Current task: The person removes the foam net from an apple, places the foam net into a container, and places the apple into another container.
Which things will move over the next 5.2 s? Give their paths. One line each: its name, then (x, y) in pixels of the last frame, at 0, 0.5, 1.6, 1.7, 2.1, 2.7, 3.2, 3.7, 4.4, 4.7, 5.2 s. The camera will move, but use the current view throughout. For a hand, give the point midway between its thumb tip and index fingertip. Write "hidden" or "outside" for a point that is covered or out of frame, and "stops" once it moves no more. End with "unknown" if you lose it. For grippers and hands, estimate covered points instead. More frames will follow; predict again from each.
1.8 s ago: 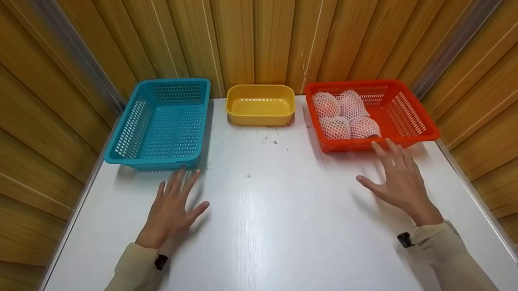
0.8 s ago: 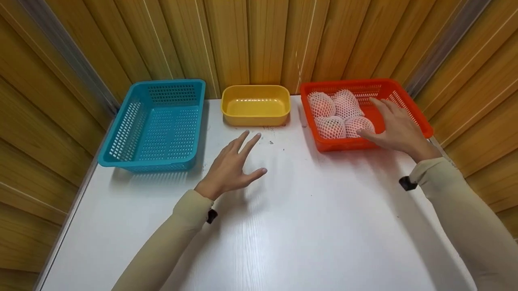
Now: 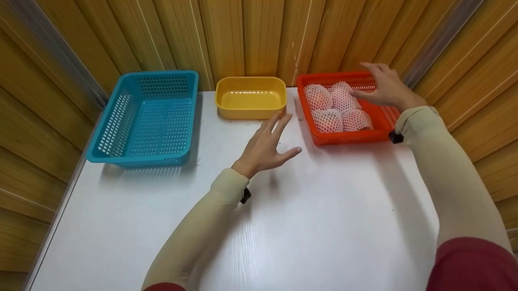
red apple: (343, 97) (343, 97) (343, 97) (343, 97) (343, 97) (339, 96) (339, 96) (340, 95) (344, 88) (346, 85) (346, 82)
white foam net: (343, 96) (343, 96) (343, 96) (343, 96) (343, 96) (339, 96) (339, 96) (341, 96) (345, 90) (347, 88) (347, 85)
left hand: (300, 134) (312, 128) (322, 127) stops
right hand: (361, 80) (353, 79) (341, 93) (341, 93) (340, 94) (338, 94) (338, 95) (339, 91) (345, 82) (348, 80) (349, 78)

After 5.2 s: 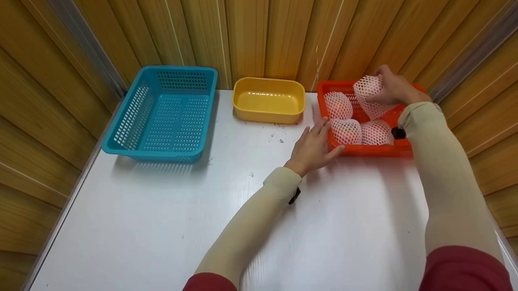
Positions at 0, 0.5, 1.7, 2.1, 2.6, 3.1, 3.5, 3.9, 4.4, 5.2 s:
red apple: (370, 92) (372, 87) (365, 93) (358, 99) (343, 105) (326, 110) (311, 115) (298, 121) (285, 130) (270, 141)
white foam net: (371, 95) (372, 91) (364, 96) (357, 100) (341, 107) (324, 111) (309, 117) (296, 123) (283, 132) (268, 141)
left hand: (342, 137) (336, 133) (274, 130) (264, 133) (258, 136) (255, 137) (253, 138) (249, 138) (244, 141) (242, 143)
right hand: (374, 88) (376, 85) (367, 96) (361, 102) (345, 107) (327, 112) (313, 119) (299, 126) (286, 134) (271, 143)

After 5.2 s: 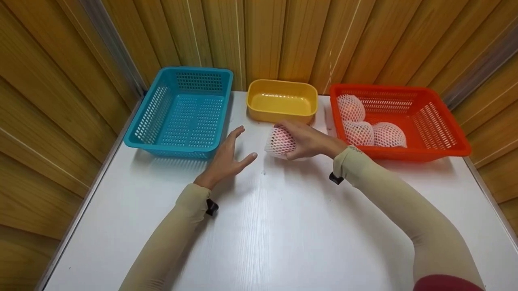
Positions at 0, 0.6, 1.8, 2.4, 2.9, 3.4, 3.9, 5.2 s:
red apple: (282, 141) (281, 141) (280, 140) (280, 140) (280, 140) (281, 140) (283, 143) (291, 157)
white foam net: (280, 141) (280, 142) (279, 142) (278, 142) (279, 142) (280, 142) (282, 144) (295, 160)
left hand: (255, 142) (255, 143) (257, 145) (258, 145) (257, 145) (257, 141) (264, 137) (291, 156)
right hand: (282, 143) (281, 144) (280, 142) (279, 141) (280, 142) (282, 142) (284, 143) (297, 144)

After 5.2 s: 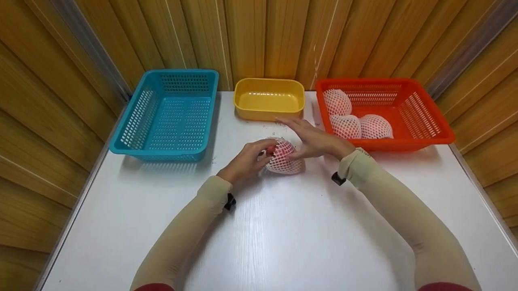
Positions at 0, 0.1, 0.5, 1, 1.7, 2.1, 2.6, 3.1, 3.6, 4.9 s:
red apple: (281, 154) (281, 154) (281, 153) (278, 151) (273, 150) (269, 149) (256, 149) (246, 150) stops
white foam net: (284, 157) (284, 156) (283, 155) (281, 153) (277, 152) (273, 151) (273, 148) (275, 141) (279, 134) (273, 91)
left hand: (281, 154) (281, 154) (282, 153) (281, 153) (278, 153) (273, 153) (266, 151) (255, 153) stops
right hand: (286, 141) (286, 142) (292, 146) (291, 150) (289, 151) (288, 151) (289, 143) (290, 140) (290, 129) (287, 87)

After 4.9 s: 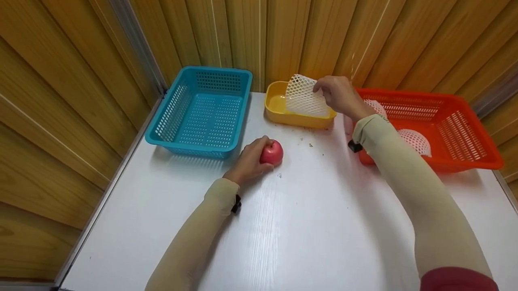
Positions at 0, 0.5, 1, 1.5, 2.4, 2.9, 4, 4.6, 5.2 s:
red apple: (271, 153) (271, 153) (271, 153) (271, 153) (271, 153) (271, 152) (274, 150) (261, 132) (226, 113)
left hand: (278, 157) (278, 157) (278, 157) (278, 157) (278, 157) (278, 157) (287, 156) (272, 136) (238, 117)
right hand: (322, 94) (321, 90) (318, 98) (313, 113) (314, 114) (312, 113) (297, 111) (281, 115) (266, 119)

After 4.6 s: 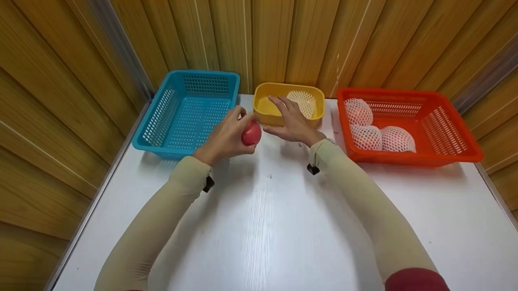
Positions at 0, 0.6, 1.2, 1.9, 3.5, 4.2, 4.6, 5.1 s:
red apple: (250, 133) (215, 116) (194, 112) (178, 123) hidden hidden (177, 140) (177, 140)
left hand: (262, 138) (226, 120) (202, 115) (189, 120) unknown
right hand: (270, 116) (255, 121) (239, 125) (223, 137) (220, 141) (220, 142) (219, 142) (230, 130)

